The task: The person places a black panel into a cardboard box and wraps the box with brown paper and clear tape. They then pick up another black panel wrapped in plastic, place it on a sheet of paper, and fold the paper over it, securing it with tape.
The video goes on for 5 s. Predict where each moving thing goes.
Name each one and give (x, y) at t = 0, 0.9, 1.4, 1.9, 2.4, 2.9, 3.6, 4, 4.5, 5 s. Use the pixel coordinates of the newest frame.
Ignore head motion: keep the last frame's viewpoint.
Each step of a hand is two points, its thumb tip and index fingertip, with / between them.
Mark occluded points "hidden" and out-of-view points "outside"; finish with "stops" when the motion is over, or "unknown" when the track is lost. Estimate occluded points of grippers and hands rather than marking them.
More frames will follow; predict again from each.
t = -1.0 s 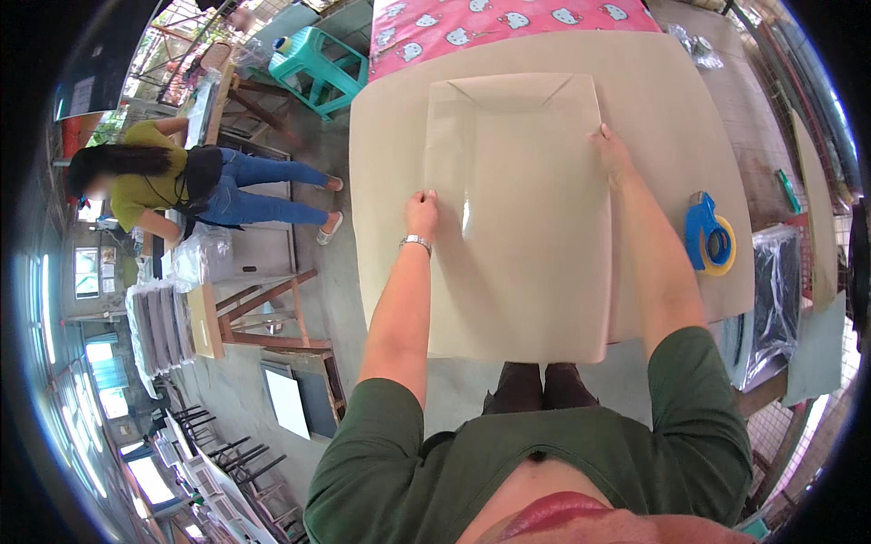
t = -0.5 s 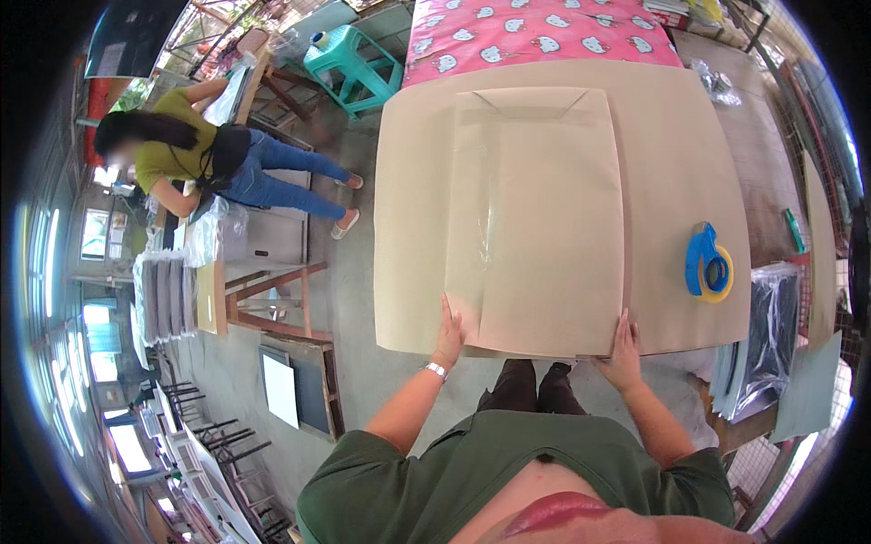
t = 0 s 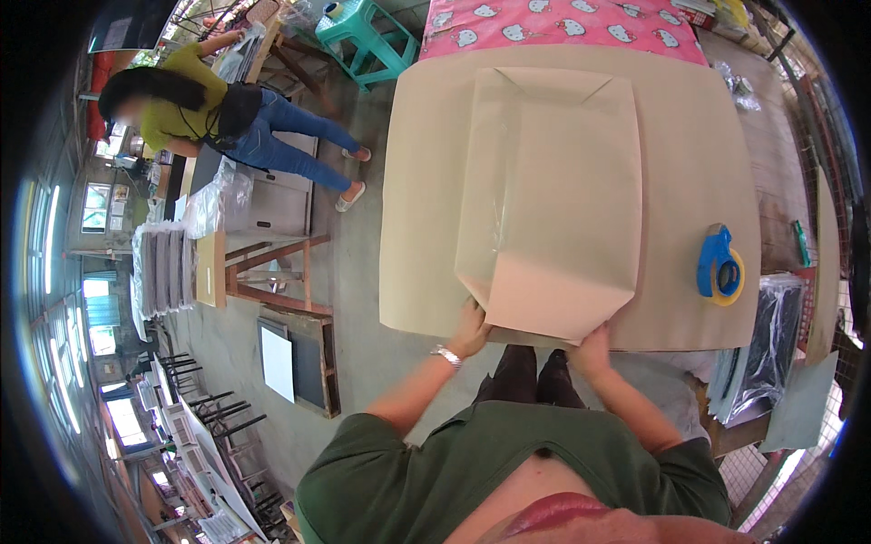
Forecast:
box wrapped in brown paper: (551, 193) (564, 212) (563, 232) (552, 225) (561, 209) (566, 203) (572, 206) (571, 201) (577, 190) (570, 190)
left hand: (494, 316)/(494, 293) (442, 277)/(460, 278) (500, 333)/(509, 337) (491, 272)/(499, 242) (525, 283)/(535, 240) (531, 278)/(551, 253) (511, 275)/(517, 266) (521, 260)/(522, 260) (522, 256)/(514, 259) (502, 238)/(481, 230)
right hand: (569, 335)/(574, 312) (609, 327)/(604, 324) (557, 357)/(551, 374) (581, 294)/(584, 251) (559, 283)/(551, 245) (620, 293)/(649, 258) (603, 259)/(596, 263) (464, 275)/(467, 275) (680, 277)/(673, 268) (536, 281)/(520, 254)

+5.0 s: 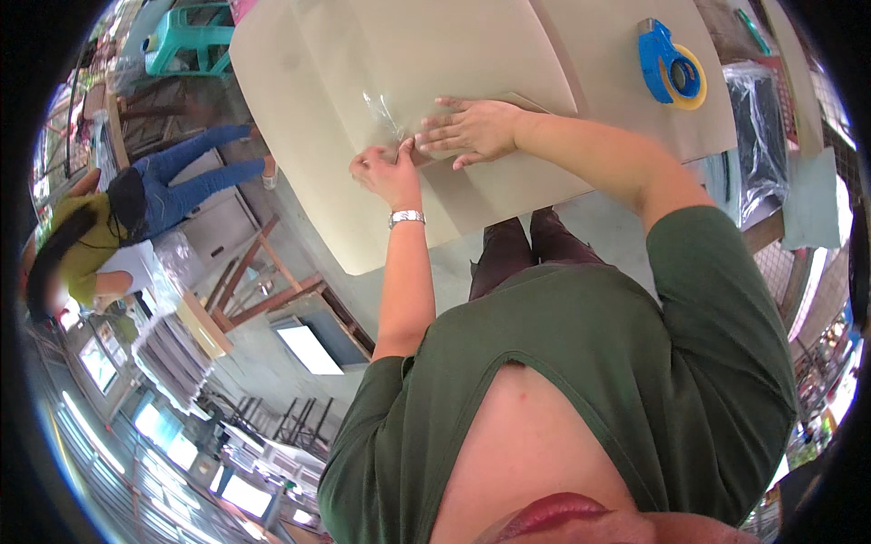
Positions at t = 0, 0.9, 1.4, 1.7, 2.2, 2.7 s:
box wrapped in brown paper: (438, 57) (431, 67) (420, 38) (429, 62) (430, 54) (423, 50)
blue tape dispenser with tape roll: (672, 68) (594, 33) (404, 136) (565, 83) (672, 38) (645, 52)
left hand: (401, 142)/(375, 147) (410, 153)/(375, 169) (414, 151)/(379, 161) (412, 149)/(379, 160) (468, 130)/(445, 102) (383, 139)/(345, 136)
right hand: (457, 166)/(425, 149) (601, 30)/outside (412, 144)/(384, 128) (574, 93)/(540, 73) (619, 45)/(624, 28) (540, 79)/(577, 54)

